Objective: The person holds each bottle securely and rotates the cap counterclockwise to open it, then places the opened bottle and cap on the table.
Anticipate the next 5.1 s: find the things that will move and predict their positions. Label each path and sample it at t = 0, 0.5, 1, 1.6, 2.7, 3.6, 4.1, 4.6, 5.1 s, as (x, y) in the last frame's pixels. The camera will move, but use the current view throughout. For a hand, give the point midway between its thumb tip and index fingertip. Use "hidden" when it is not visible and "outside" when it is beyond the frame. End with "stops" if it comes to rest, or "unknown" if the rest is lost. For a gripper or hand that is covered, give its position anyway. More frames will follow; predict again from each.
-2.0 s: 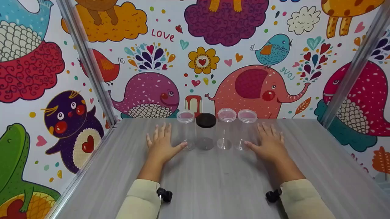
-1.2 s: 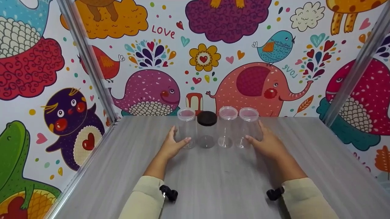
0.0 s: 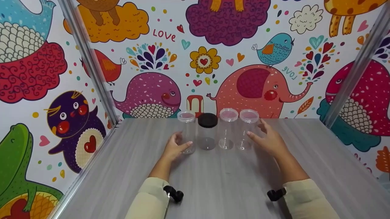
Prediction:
slim clear plastic bottle: (187, 136) (190, 135) (203, 135) (215, 133) (220, 134) stops
clear plastic screw cap: (186, 116) (193, 113) (210, 114) (229, 118) (233, 119) stops
left hand: (186, 140) (190, 138) (201, 137) (211, 139) (215, 141) stops
right hand: (254, 128) (257, 120) (247, 120) (235, 118) (229, 122) stops

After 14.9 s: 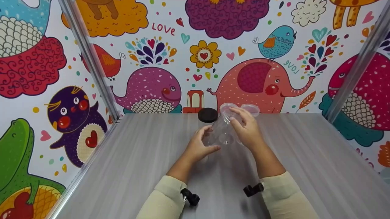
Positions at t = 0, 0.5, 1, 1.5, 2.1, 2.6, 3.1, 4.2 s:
slim clear plastic bottle: (219, 130) (219, 130) (217, 129) (203, 124) (180, 120) (160, 120) (144, 124) (138, 124)
clear plastic screw cap: (231, 114) (232, 115) (234, 115) (240, 113) (248, 113) (265, 115) (270, 122) (260, 137)
left hand: (216, 139) (216, 139) (215, 138) (201, 130) (179, 126) (159, 127) (145, 130) (137, 131)
right hand: (231, 117) (228, 118) (229, 117) (236, 114) (244, 115) (267, 112) (273, 120) (264, 140)

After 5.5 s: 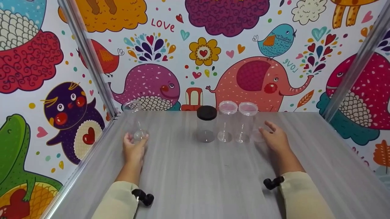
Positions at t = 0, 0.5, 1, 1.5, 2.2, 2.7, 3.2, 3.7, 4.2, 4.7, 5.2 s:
wide clear plastic jar: (206, 128) (206, 128) (206, 128) (206, 128) (206, 128) (206, 129) (203, 130) (209, 130) (219, 126) stops
black screw lid: (207, 113) (207, 113) (207, 113) (207, 113) (207, 112) (206, 113) (203, 113) (215, 114) (227, 112) (233, 114) (232, 114)
left hand: (137, 137) (165, 139) (188, 138) (198, 135) (204, 132) (204, 131) (201, 132) (210, 132) (219, 129) stops
right hand: (262, 126) (263, 121) (262, 115) (260, 112) (255, 111) (255, 110) (254, 111) (245, 110) (231, 110) (226, 113) (226, 116)

